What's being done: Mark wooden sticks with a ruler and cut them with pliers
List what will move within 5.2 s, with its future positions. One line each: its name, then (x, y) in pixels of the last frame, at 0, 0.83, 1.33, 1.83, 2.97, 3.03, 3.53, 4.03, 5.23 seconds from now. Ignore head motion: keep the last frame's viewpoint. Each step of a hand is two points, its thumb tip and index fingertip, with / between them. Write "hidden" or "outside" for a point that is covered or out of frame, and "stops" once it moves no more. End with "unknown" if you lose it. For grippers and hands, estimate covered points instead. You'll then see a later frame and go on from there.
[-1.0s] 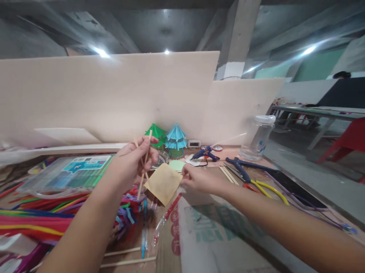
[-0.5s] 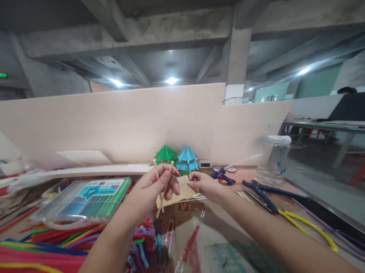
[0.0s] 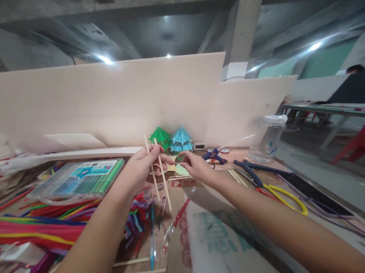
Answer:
tan sandpaper sheet: (171, 168) (171, 160) (171, 160) (171, 159) (208, 200) (208, 200) (208, 200) (206, 197) (205, 196)
thin wooden stick: (163, 175) outside (353, 128) (319, 139) (316, 146) (315, 146) (319, 157) (219, 188) (227, 181)
thin wooden stick: (152, 168) (230, 181) stops
left hand: (165, 144)/(161, 152) (239, 182)/(235, 184) (204, 171)/(208, 166) (170, 167)/(172, 164) (174, 215)/(174, 224) (171, 222)/(170, 231) outside (207, 215)/(207, 203) (208, 214)/(206, 202)
right hand: (179, 164)/(175, 154) (347, 125)/(311, 138) (320, 127)/(296, 140) (298, 137)/(277, 150) (288, 147)/(273, 158) (288, 147)/(274, 159) (299, 160)/(282, 175) (210, 197)/(212, 207) (216, 185)/(219, 196)

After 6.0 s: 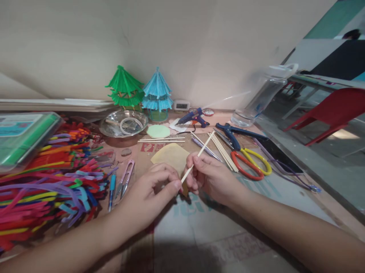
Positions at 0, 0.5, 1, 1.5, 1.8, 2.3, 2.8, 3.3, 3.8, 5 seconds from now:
tan sandpaper sheet: (172, 162) (172, 162) (179, 165) (178, 169) (178, 164) (207, 201) (206, 203) stops
thin wooden stick: (197, 157) (204, 155) (212, 149) (218, 140) (225, 133) (233, 167) (220, 188) (226, 171) (220, 191) (222, 187)
left hand: (181, 181)/(180, 197) (181, 185)/(180, 202) (180, 189)/(180, 184) (165, 178)/(167, 172) (162, 176)/(167, 173) (198, 213)/(203, 207) (200, 209)/(203, 200) (199, 211)/(201, 202) stops
right hand: (192, 156)/(190, 168) (200, 154)/(195, 164) (215, 148)/(207, 163) (221, 148)/(210, 158) (218, 153)/(213, 156) (217, 177)/(221, 190) (214, 192)/(210, 201) (215, 189)/(210, 196) (213, 195)/(209, 202) (215, 192)/(210, 199)

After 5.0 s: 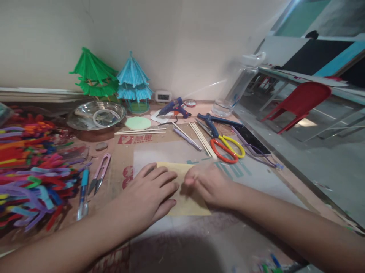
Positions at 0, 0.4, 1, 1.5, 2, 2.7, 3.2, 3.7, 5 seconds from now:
tan sandpaper sheet: (182, 191) (181, 193) (181, 193) (182, 184) (102, 123) (103, 129) stops
thin wooden stick: (197, 174) (196, 143) (189, 132) (221, 116) (183, 139) (150, 160) (152, 164) (158, 167) (162, 166)
purple pen: (187, 139) (187, 139) (187, 139) (187, 139) (187, 139) (178, 135) (182, 124) (168, 173) (181, 172)
small clear ruler: (154, 187) (154, 187) (154, 187) (154, 187) (154, 187) (154, 187) (158, 186) (160, 186) (161, 177)
left hand: (175, 198)/(178, 191) (173, 187)/(177, 184) (169, 175)/(175, 179) (164, 196)/(175, 174) (95, 125)/(92, 105) (132, 163)/(139, 162) (146, 196)/(151, 190) (137, 201)/(153, 186) (155, 196)/(161, 181)
right hand: (188, 178)/(186, 186) (188, 132)/(191, 151) (187, 114)/(178, 142) (215, 85)/(184, 112) (201, 126)/(182, 144) (185, 135)/(180, 130) (189, 136)/(181, 133) (171, 163)/(160, 166) (178, 163)/(165, 166)

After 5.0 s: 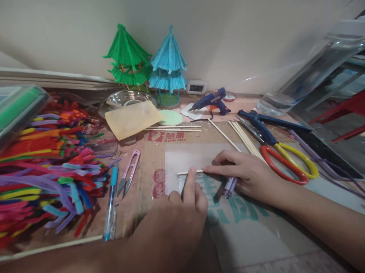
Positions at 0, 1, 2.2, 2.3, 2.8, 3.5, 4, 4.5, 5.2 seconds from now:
purple pen: (230, 186) (232, 187) (232, 188) (231, 188) (302, 164) (268, 185) (244, 188) stops
left hand: (190, 208)/(196, 189) (189, 206)/(196, 189) (181, 204)/(196, 188) (181, 204)/(196, 188) (174, 200)/(194, 187) (173, 202)/(196, 186) (184, 199)/(194, 188) (193, 202)/(204, 179) (195, 200)/(207, 178)
right hand: (220, 170)/(202, 172) (222, 171)/(204, 173) (223, 170)/(203, 172) (223, 171)/(203, 172) (264, 147)/(236, 156) (226, 169)/(214, 170) (213, 172)/(204, 176) stops

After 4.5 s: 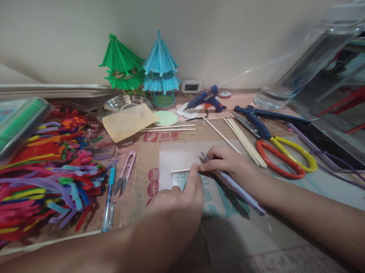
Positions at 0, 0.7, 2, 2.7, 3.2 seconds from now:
thin wooden stick: (188, 170) (188, 169) (188, 170) (188, 169) (195, 167)
purple pen: (234, 184) (234, 184) (233, 184) (233, 185) (270, 165)
left hand: (185, 198)/(197, 177) (187, 197)/(200, 176) (184, 197)/(198, 175) (184, 196)/(197, 175) (176, 196)/(197, 177)
right hand: (206, 170)/(197, 174) (205, 171)/(195, 174) (206, 171)/(195, 173) (205, 169)/(195, 172) (216, 153)/(223, 158)

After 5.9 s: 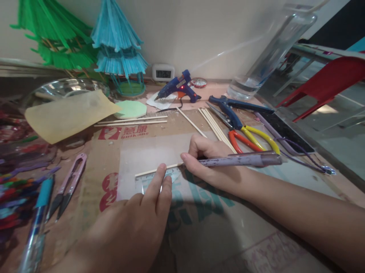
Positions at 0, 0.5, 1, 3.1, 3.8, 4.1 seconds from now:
thin wooden stick: (165, 168) (165, 167) (165, 168) (162, 168) (111, 123) (117, 123)
purple pen: (237, 160) (237, 160) (237, 161) (218, 170) (154, 139) hidden
small clear ruler: (155, 180) (155, 180) (155, 181) (152, 181) (143, 185) (149, 178)
left hand: (140, 211)/(171, 181) (138, 211)/(169, 181) (140, 215)/(169, 181) (139, 212)/(166, 181) (124, 215)/(164, 184) (137, 211)/(170, 184)
right hand: (180, 154)/(197, 162) (180, 156)/(197, 163) (180, 156)/(197, 164) (178, 159)/(179, 161) (141, 125)/(141, 128) unknown

